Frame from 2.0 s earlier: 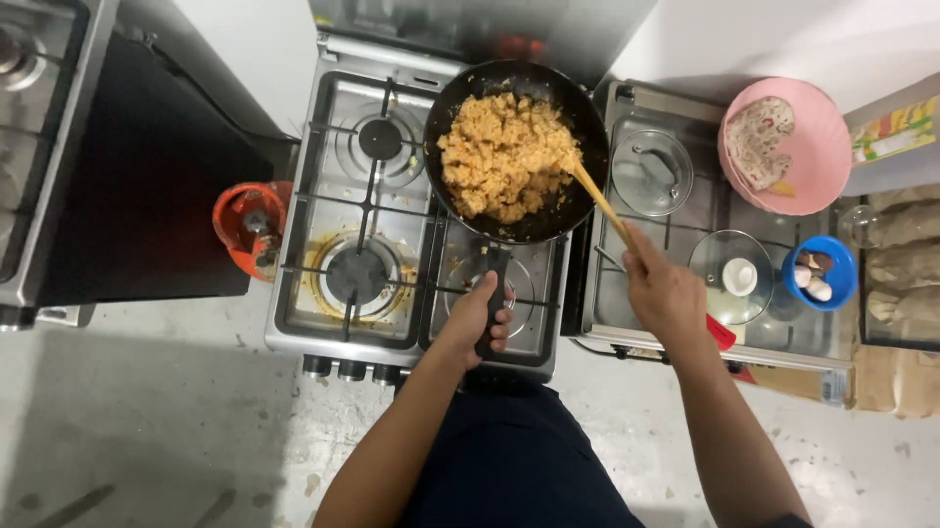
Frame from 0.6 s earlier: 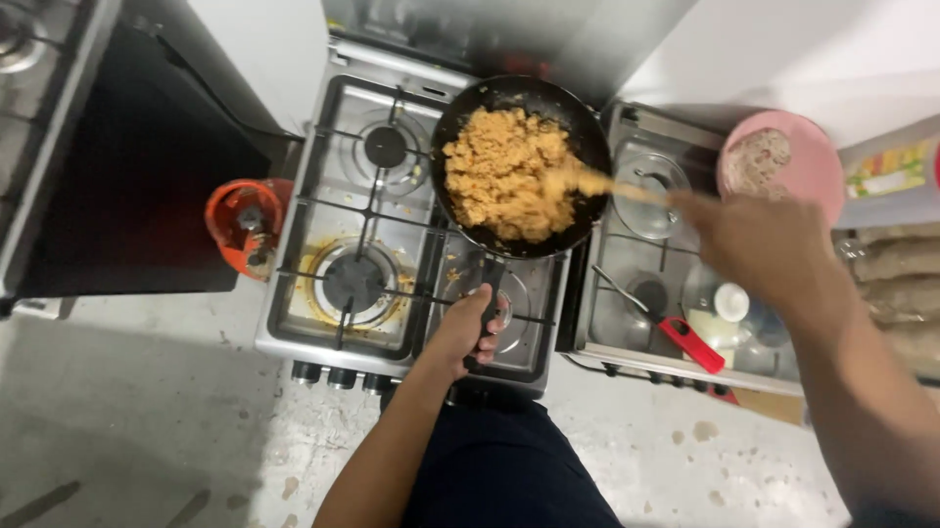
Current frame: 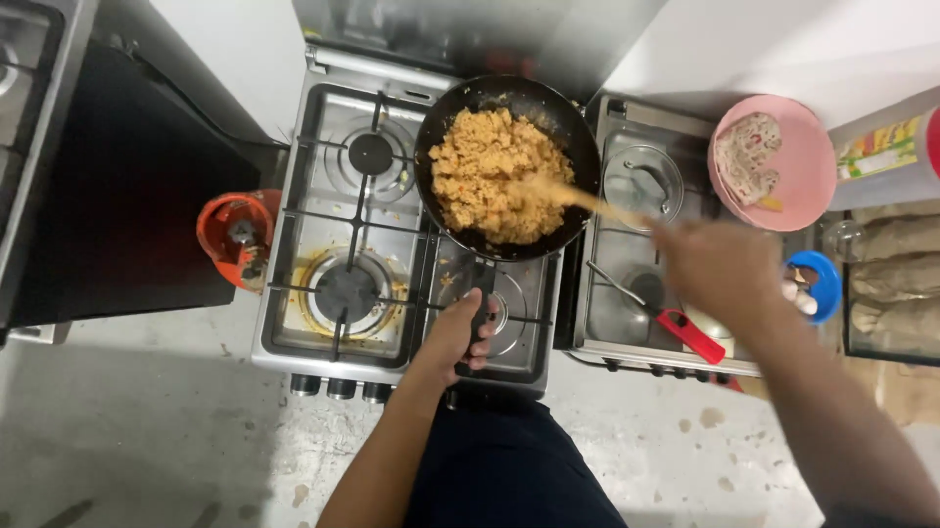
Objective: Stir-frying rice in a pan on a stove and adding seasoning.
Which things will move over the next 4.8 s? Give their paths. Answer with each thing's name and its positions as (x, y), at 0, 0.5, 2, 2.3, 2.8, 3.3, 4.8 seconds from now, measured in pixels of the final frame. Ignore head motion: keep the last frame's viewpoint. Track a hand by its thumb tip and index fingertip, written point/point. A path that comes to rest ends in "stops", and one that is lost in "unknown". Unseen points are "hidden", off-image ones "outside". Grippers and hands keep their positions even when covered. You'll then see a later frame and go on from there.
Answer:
wooden spatula: (587, 202) (584, 136) (536, 197) (489, 206) (630, 176) (625, 220) (523, 263)
black frying pan with rice: (507, 169) (530, 189) (514, 181) (509, 177) (530, 182) (527, 168) (528, 184)
left hand: (473, 287)/(490, 308) (491, 303)/(499, 332) (483, 304)/(500, 325) (484, 304)/(500, 325) (484, 303)/(502, 324) (488, 297)/(503, 322) (491, 299)/(504, 325)
right hand: (675, 244)/(647, 214) (632, 134)/(644, 131) (572, 218)/(585, 205) (534, 245)/(522, 211) (686, 228)/(694, 197) (684, 242)/(679, 229) (591, 288)/(554, 261)

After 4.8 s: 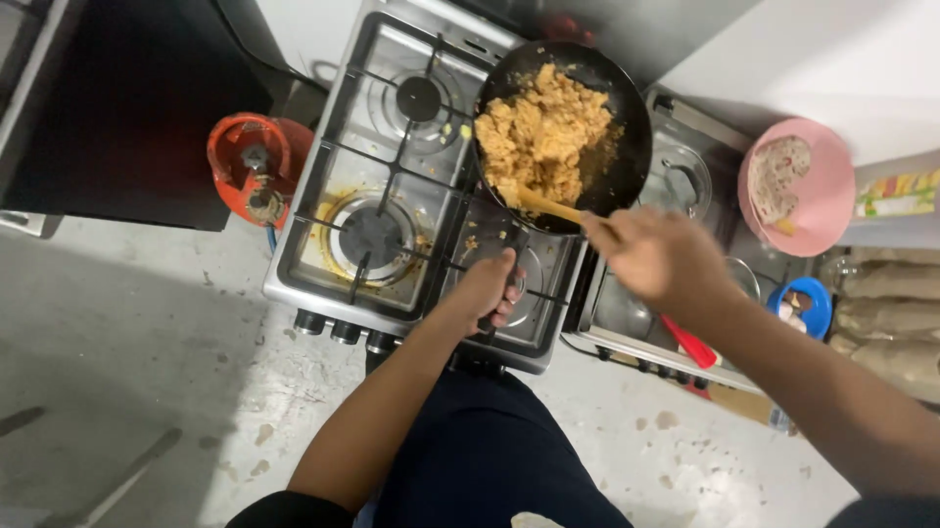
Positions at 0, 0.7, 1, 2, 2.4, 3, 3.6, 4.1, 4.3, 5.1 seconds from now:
wooden spatula: (558, 210) (603, 180) (627, 155) (611, 161) (613, 146) (589, 156) (577, 142) (590, 155) (626, 113) (616, 170)
black frying pan with rice: (562, 138) (552, 126) (557, 121) (568, 139) (560, 131) (549, 131) (542, 123) (546, 119) (555, 124) (583, 131)
left hand: (509, 251)/(518, 277) (496, 245)/(510, 273) (487, 233)/(498, 260) (478, 230)/(483, 253) (482, 232)/(484, 252) (486, 244)/(490, 263) (491, 246)/(500, 264) (488, 242)/(497, 258) (492, 244)/(502, 261) (517, 249)/(517, 269)
right hand: (622, 241)/(590, 210) (645, 225)/(638, 197) (706, 212)/(694, 188) (684, 173)/(642, 155) (691, 187)/(663, 144) (641, 197)/(623, 168) (642, 187)/(610, 141) (660, 196)/(629, 150) (671, 162)/(658, 125) (678, 210)/(644, 173)

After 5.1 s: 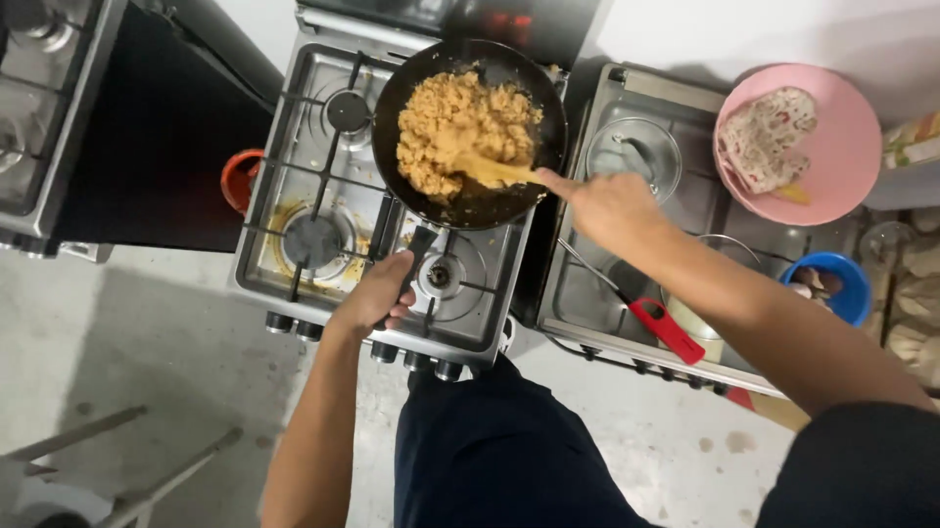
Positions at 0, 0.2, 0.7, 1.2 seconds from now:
wooden spatula: (508, 173) (515, 165) (497, 142) (471, 138)
black frying pan with rice: (470, 135) (464, 140) (449, 131) (434, 136)
right hand: (581, 212)/(539, 175) (593, 207)/(549, 164) (575, 192)/(537, 143) (551, 184)/(523, 145)

